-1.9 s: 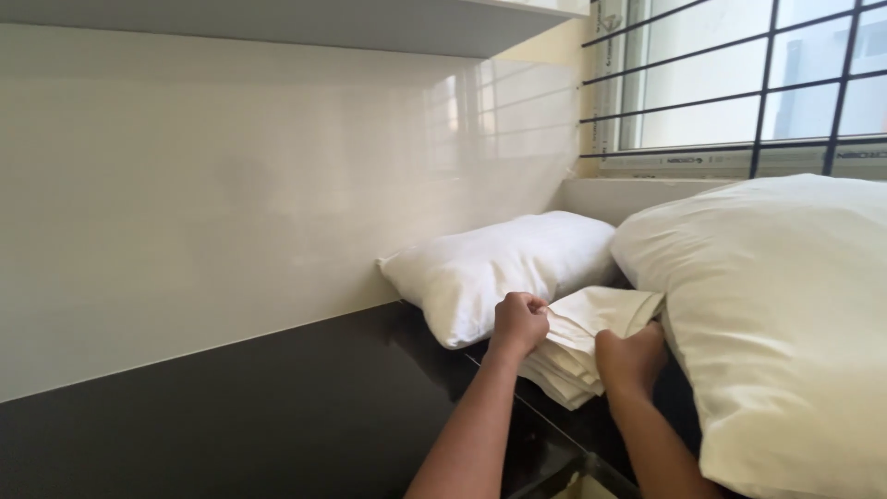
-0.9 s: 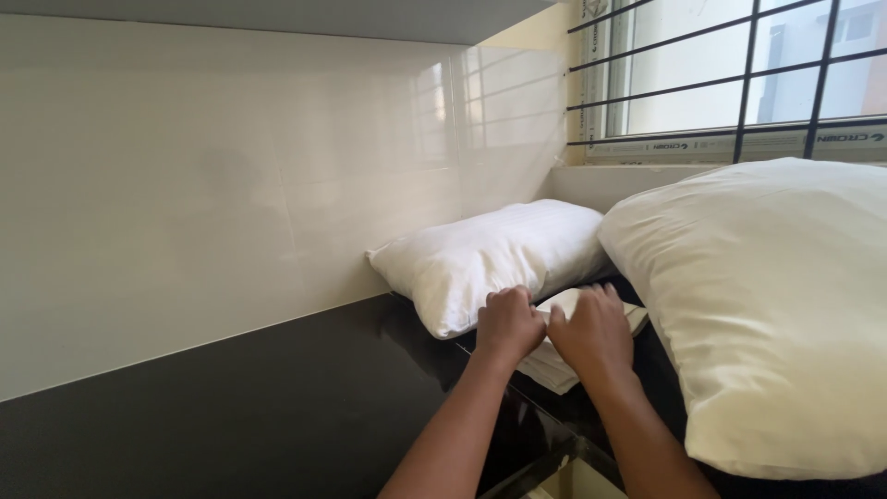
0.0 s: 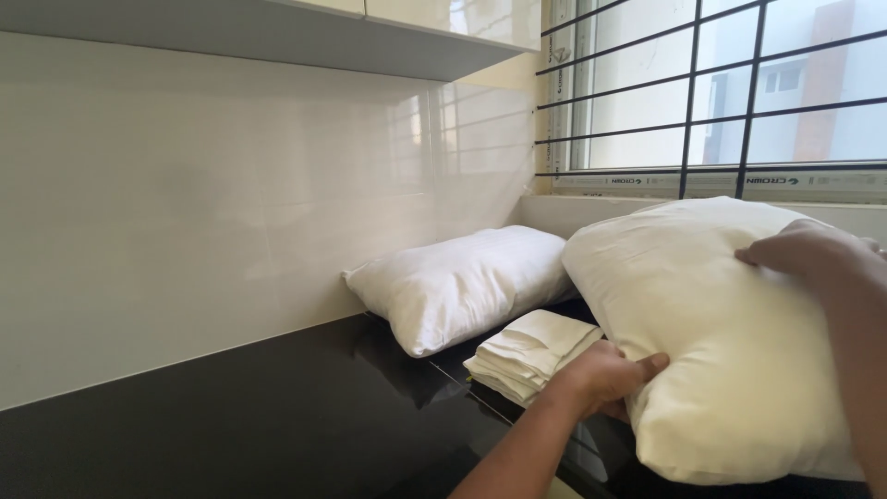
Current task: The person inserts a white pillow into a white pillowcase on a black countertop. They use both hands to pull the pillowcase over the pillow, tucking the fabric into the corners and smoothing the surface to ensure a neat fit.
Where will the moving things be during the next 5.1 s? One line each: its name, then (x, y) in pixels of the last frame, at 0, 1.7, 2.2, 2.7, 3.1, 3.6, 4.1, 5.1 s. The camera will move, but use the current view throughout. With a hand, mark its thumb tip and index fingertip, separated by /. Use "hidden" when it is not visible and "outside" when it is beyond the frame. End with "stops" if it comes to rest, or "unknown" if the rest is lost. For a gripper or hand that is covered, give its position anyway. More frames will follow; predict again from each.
pillow in cream striped pillowcase: (723, 330) (724, 332) (733, 331) (546, 268) (275, 358) (241, 422) (179, 421) (152, 414)
left hand: (670, 358)/(659, 368) (645, 358)/(640, 383) (679, 349)/(663, 333) (481, 278)/(495, 287) (59, 358)/(82, 358) outside outside outside

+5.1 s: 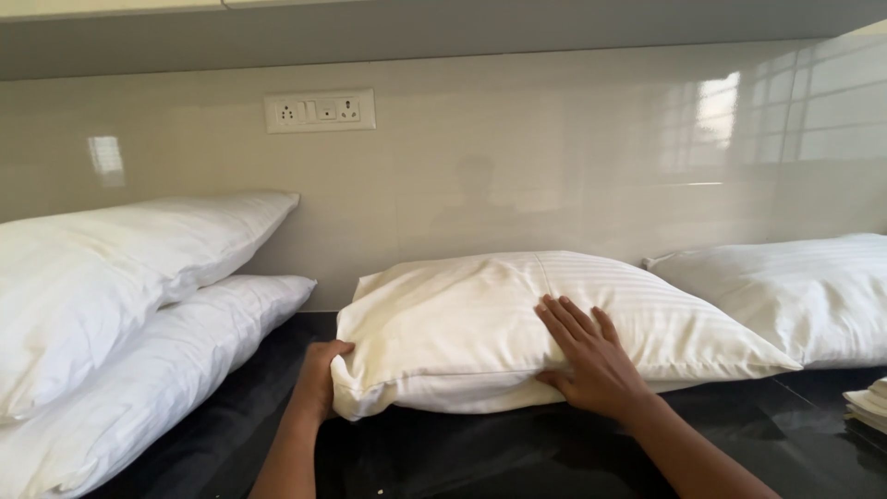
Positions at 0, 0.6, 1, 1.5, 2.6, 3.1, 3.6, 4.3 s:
pillow in cream striped pillowcase: (527, 333) (528, 337) (529, 337) (524, 327) (516, 338) (508, 346) (474, 366) (494, 390)
left hand: (345, 340)/(359, 348) (343, 338)/(365, 352) (358, 345)/(378, 361) (338, 341)/(345, 342) (337, 332)/(344, 336) (341, 345)/(359, 350) (314, 336)/(312, 324) (337, 347)/(348, 372)
right hand: (539, 377)/(536, 301) (590, 390)/(583, 301) (603, 378)/(654, 339) (582, 371)/(619, 346) (634, 337)/(642, 336) (628, 334)/(631, 353) (588, 326)/(599, 364) (589, 329)/(586, 343)

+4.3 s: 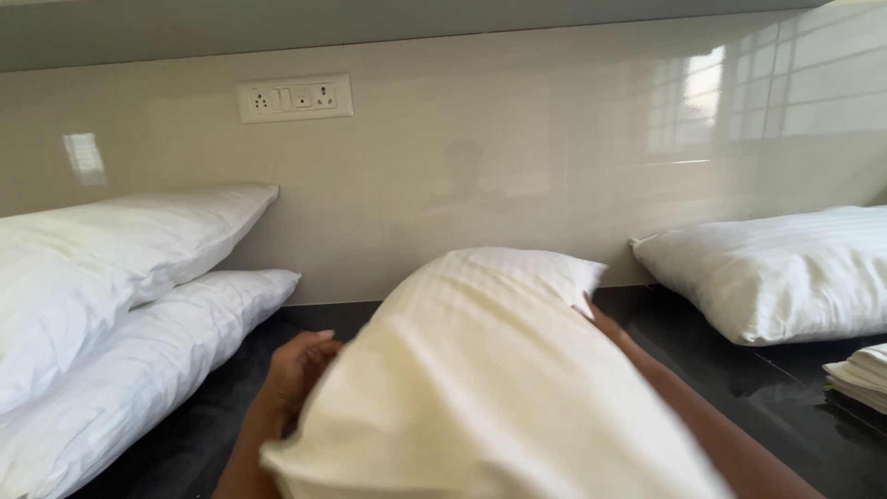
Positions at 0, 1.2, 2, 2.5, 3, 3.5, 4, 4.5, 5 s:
pillow in cream striped pillowcase: (485, 374) (536, 383) (558, 363) (540, 345) (526, 317) (525, 318) (527, 320) (516, 311) (514, 305)
left hand: (325, 336)/(337, 361) (392, 357)/(396, 288) (434, 369)/(411, 324) (455, 333)/(422, 326) (469, 310)/(449, 306) (487, 314)/(467, 285) (590, 338)/(587, 308) (637, 332)/(629, 320) (687, 365)/(655, 327)
right hand: (578, 311)/(576, 324) (615, 316)/(599, 311) (713, 292)/(695, 291) (775, 273)/(752, 274) (696, 277)/(691, 269) (685, 296)/(709, 316) (711, 297)/(704, 319) (702, 311)/(679, 326) (725, 331)/(697, 330)

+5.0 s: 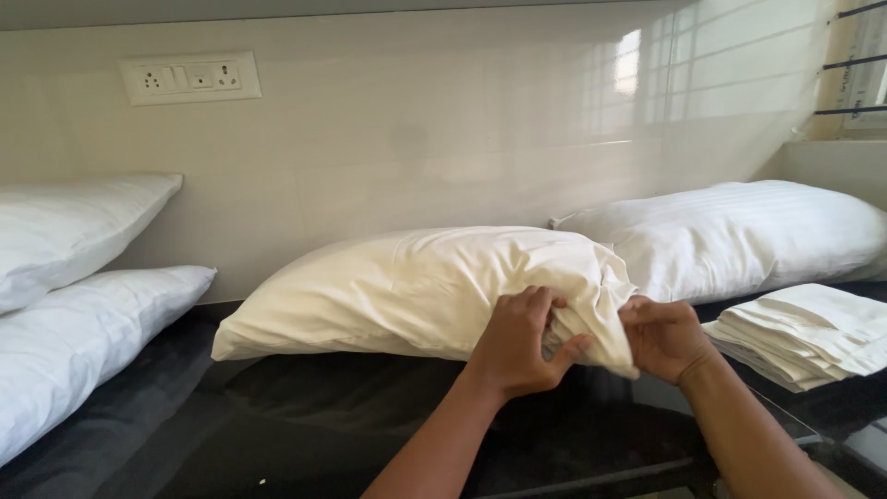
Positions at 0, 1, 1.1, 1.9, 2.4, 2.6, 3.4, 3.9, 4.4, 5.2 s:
pillow in cream striped pillowcase: (432, 295) (422, 298) (419, 300) (419, 300) (421, 300) (416, 302) (406, 320) (408, 331) (408, 333) (394, 335)
left hand: (588, 344)/(562, 309) (526, 303)/(520, 297) (519, 309)/(510, 301) (536, 316)/(534, 296) (602, 322)/(569, 260) (560, 295)/(553, 254) (581, 298)/(563, 265) (574, 268)/(600, 236) (586, 261)/(594, 269) (564, 251)/(558, 243)
right hand: (630, 307)/(608, 308) (587, 301)/(589, 298) (590, 294)/(594, 294) (597, 267)/(575, 267) (585, 266)/(572, 268) (591, 261)/(580, 265) (588, 276)/(572, 289) (582, 268)/(577, 266) stops

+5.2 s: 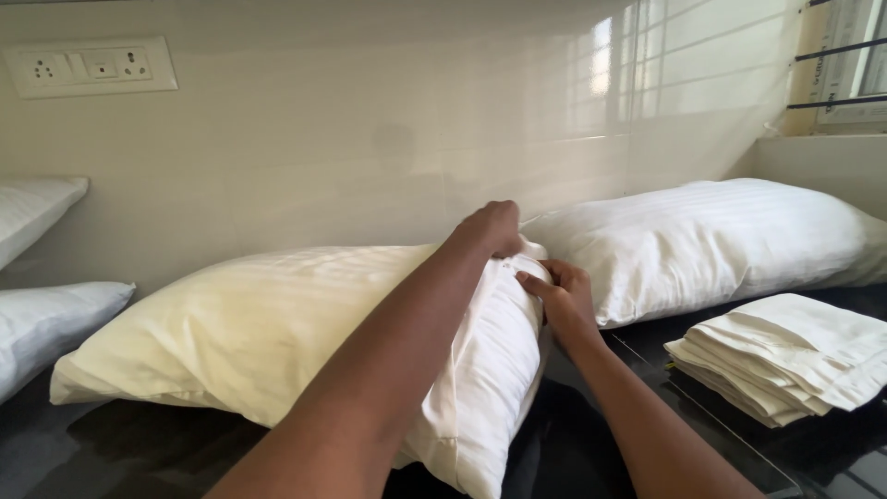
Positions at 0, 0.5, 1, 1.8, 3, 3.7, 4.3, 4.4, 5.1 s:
pillow in cream striped pillowcase: (319, 347) (321, 351) (314, 345) (321, 337) (327, 309) (323, 304) stops
left hand: (510, 251)/(506, 243) (496, 248)/(484, 242) (480, 257)/(474, 252) (431, 317)/(438, 277) (498, 378)/(455, 266) (468, 350)/(462, 264) (457, 334)/(457, 257) (454, 332)/(459, 259) (412, 308)/(440, 274)
right hand: (521, 276)/(524, 268) (518, 277)/(524, 276) (514, 279)/(521, 303) (517, 271)/(542, 304) (500, 281)/(512, 286) (498, 276)/(497, 305) (486, 293)/(498, 326) (486, 294)/(499, 325) (489, 293)/(500, 318)

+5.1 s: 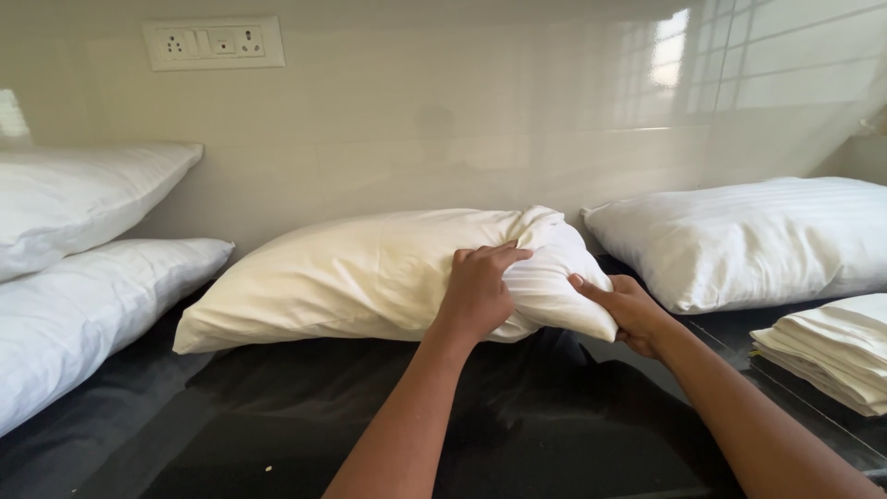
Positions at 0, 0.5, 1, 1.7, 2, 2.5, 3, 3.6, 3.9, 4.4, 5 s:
pillow in cream striped pillowcase: (405, 279) (406, 278) (403, 287) (406, 292) (403, 293) (403, 303) (388, 314) (376, 314) (375, 318) (380, 323) (386, 328)
left hand: (499, 287)/(528, 256) (511, 276)/(515, 253) (494, 302)/(502, 289) (519, 289)/(525, 258) (533, 286)/(520, 216) (522, 279)/(497, 255) (564, 268)/(531, 241) (571, 254)/(564, 245) (571, 245)/(544, 239) (526, 244)/(518, 231) (540, 236)/(534, 229)
right hand: (571, 277)/(576, 302) (580, 265)/(574, 299) (592, 255)/(581, 281) (588, 264)/(607, 253) (592, 267)/(603, 252) (593, 263)/(585, 269) (588, 268)/(587, 278) (583, 275)/(580, 267) (578, 282)/(579, 267) (582, 298)/(585, 276) (586, 305)/(590, 286)

